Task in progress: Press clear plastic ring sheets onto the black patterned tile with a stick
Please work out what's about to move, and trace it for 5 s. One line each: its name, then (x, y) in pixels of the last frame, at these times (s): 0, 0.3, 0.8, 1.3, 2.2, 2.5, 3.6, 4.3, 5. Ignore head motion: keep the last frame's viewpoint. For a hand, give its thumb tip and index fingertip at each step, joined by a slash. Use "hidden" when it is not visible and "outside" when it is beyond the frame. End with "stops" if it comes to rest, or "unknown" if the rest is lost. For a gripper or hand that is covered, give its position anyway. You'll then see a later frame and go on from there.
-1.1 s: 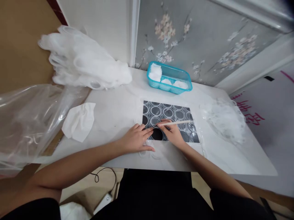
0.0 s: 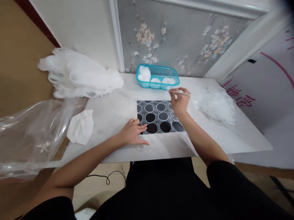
white stick with black tip: (180, 93) (182, 114) (177, 114) (172, 123) (188, 116) (187, 117) (199, 105) (198, 117) (216, 99)
left hand: (149, 145)/(148, 128) (156, 136)/(153, 126) (164, 138)/(161, 126) (164, 140)/(161, 127) (175, 135)/(171, 124) (175, 136)/(170, 123) (175, 140)/(170, 124) (188, 137)/(183, 122) (187, 140)/(183, 124)
right hand: (170, 95)/(166, 95) (170, 115)/(167, 117) (164, 118)/(162, 118) (164, 122)/(161, 122) (177, 117)/(173, 119) (176, 119)/(173, 119) (193, 106)/(187, 106) (189, 117)/(185, 117) (209, 98)/(206, 100)

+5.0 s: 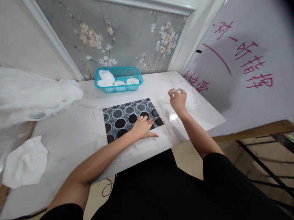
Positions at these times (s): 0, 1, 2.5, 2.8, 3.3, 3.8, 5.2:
white stick with black tip: (176, 92) (164, 113) (155, 116) (152, 123) (144, 115) (144, 118) (144, 123)
left hand: (159, 137)/(155, 122) (158, 136)/(155, 122) (162, 137)/(148, 123) (162, 136)/(149, 131) (148, 141)/(136, 126) (142, 145)/(132, 130) (141, 145)/(132, 133)
right hand: (170, 92)/(169, 94) (157, 114)/(155, 115) (147, 118)/(145, 120) (148, 120)/(144, 120) (134, 120)/(132, 122) (133, 123)/(132, 123) (133, 125)/(131, 126)

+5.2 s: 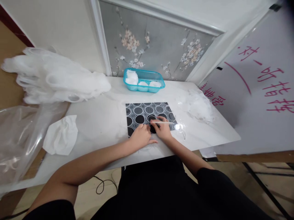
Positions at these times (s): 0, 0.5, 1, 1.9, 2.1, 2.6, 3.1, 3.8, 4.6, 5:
white stick with black tip: (163, 122) (183, 96) (155, 115) (170, 91) (153, 101) (153, 107) (145, 111) (144, 120) (200, 74) (203, 77)
thin translucent white ring: hidden hidden hidden hidden hidden hidden hidden (134, 115) (174, 79) (179, 91)
left hand: (158, 142)/(149, 130) (158, 143)/(149, 128) (159, 143)/(146, 127) (159, 142)/(147, 133) (159, 143)/(147, 126) (154, 140)/(142, 126) (152, 138)/(139, 123) (152, 139)/(141, 134) (179, 90)/(168, 93) (177, 82)/(170, 97)
right hand: (152, 122)/(150, 123) (171, 96)/(167, 97) (144, 121)/(143, 123) (158, 90)/(154, 90) (142, 101)/(140, 103) (140, 109)/(138, 109) (135, 118)/(134, 120) (136, 122)/(132, 121) (183, 76)/(178, 79) (185, 82)/(180, 79)

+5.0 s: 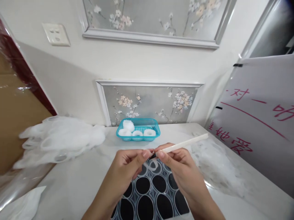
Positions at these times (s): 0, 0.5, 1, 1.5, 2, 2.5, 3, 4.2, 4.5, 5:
white stick with black tip: (179, 145) (174, 151) (182, 153) (198, 160) (202, 165) (202, 166) (207, 164) (196, 188) (200, 189) (180, 162)
thin translucent white ring: (153, 164) (138, 155) (139, 157) (145, 154) (146, 156) (145, 155) (146, 152) (136, 155) (138, 154) (149, 165)
left hand: (149, 151)/(146, 172) (136, 146)/(134, 152) (135, 173)/(132, 181) (136, 166)/(134, 177) (136, 177)/(137, 180) (132, 170)/(134, 180) (131, 166)/(134, 173) (139, 161)/(132, 135) (141, 165)/(134, 134) (149, 179)/(144, 142)
right hand: (158, 152)/(152, 148) (150, 161)/(144, 162) (155, 169)/(150, 168) (198, 149)/(181, 154) (207, 156)/(181, 159) (207, 158)/(187, 160) (214, 156)/(187, 156) (148, 211)/(139, 203) (149, 198)/(139, 189) (170, 187)/(165, 184)

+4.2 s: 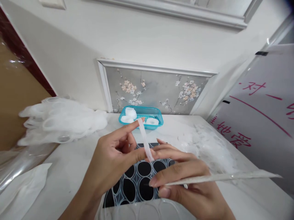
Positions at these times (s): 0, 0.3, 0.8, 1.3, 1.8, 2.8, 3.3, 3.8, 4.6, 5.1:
white stick with black tip: (216, 178) (220, 179) (202, 150) (197, 146) (228, 145) (292, 152) outside outside (292, 169) outside
clear plastic ring sheet: (145, 182) (145, 182) (145, 182) (145, 182) (145, 182) (145, 182) (145, 185) (145, 188) (139, 164) (149, 208)
thin translucent white ring: (146, 141) (147, 140) (157, 151) (155, 147) (133, 124) (141, 120) hidden hidden hidden hidden
left hand: (149, 147)/(140, 120) (150, 151)/(143, 119) (157, 165)/(152, 128) (149, 142)/(150, 140) (139, 130)/(132, 120) (142, 120)/(139, 119) unknown
right hand: (159, 194)/(151, 187) (159, 182)/(151, 174) (188, 174)/(182, 172) (174, 165)/(171, 162) (178, 150)/(175, 144) (209, 148)/(207, 144) unknown

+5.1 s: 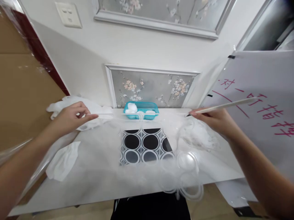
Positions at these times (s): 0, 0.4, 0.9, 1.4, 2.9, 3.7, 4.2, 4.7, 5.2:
white stick with black tip: (222, 107) (169, 112) (184, 136) hidden (135, 145) (148, 144) (157, 128) (158, 143) (172, 140)
clear plastic ring sheet: (149, 150) (145, 144) (145, 147) stops
left hand: (97, 115)/(86, 119) (120, 115)/(117, 118) (116, 143)/(115, 143) (119, 149)/(116, 153) (127, 159)/(123, 143) (131, 157)/(126, 139) (134, 161)/(129, 143) (149, 155)/(143, 139) (152, 155)/(146, 138)
right hand: (192, 115)/(190, 115) (161, 116)/(161, 118) (172, 138)/(171, 138) unknown

